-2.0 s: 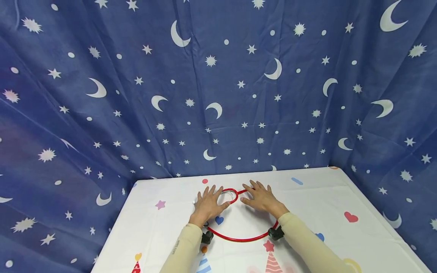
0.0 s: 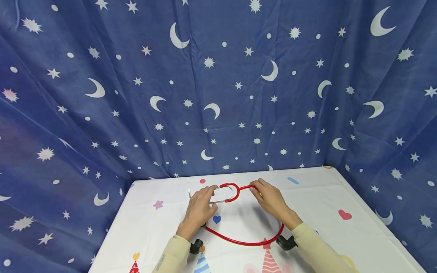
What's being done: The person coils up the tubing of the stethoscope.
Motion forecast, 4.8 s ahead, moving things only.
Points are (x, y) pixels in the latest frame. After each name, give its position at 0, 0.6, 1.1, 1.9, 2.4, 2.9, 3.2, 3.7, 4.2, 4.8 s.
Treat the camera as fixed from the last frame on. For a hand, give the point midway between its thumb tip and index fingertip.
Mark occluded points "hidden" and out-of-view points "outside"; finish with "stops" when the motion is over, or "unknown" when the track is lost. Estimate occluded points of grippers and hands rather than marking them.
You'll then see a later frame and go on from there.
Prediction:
red stethoscope: (238, 190) (241, 192) (234, 190) (246, 203) (252, 207) (253, 212) (249, 206) (235, 193) (234, 192) (225, 186)
left hand: (214, 195) (216, 199) (211, 201) (222, 210) (231, 215) (233, 218) (230, 213) (223, 203) (221, 199) (215, 194)
right hand: (249, 189) (252, 191) (264, 189) (262, 179) (240, 185) (237, 198) (240, 204) (239, 214) (237, 219) (239, 221)

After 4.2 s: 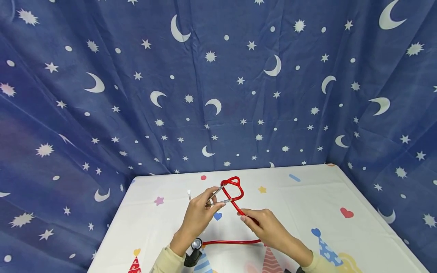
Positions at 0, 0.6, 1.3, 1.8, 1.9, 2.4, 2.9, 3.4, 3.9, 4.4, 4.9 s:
red stethoscope: (235, 190) (226, 183) (230, 181) (244, 197) (246, 200) (253, 216) (258, 220) (237, 195) (220, 181) (230, 190) (241, 205)
left hand: (222, 197) (216, 192) (218, 188) (231, 203) (233, 206) (238, 219) (242, 222) (229, 203) (215, 190) (221, 197) (232, 210)
right hand: (238, 216) (241, 219) (246, 211) (251, 200) (250, 198) (248, 201) (251, 201) (248, 196) (242, 209) (242, 217) (247, 210)

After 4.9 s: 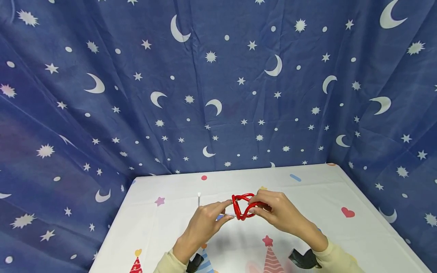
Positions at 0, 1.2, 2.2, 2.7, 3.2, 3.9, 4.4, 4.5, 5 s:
red stethoscope: (242, 206) (239, 199) (231, 195) (238, 199) (238, 196) (240, 198) stops
left hand: (233, 210) (231, 205) (224, 201) (231, 206) (231, 204) (234, 204) (234, 206) stops
right hand: (248, 210) (250, 200) (240, 225) (242, 218) (248, 216) (246, 205) (250, 201) (249, 198) (247, 196)

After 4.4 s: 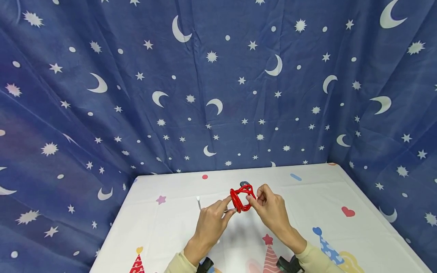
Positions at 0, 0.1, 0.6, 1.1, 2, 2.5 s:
red stethoscope: (241, 198) (241, 198) (240, 200) (238, 198) (232, 197) (233, 199)
left hand: (234, 204) (235, 205) (232, 207) (228, 204) (222, 203) (223, 204)
right hand: (250, 199) (250, 196) (247, 195) (245, 192) (239, 191) (241, 195)

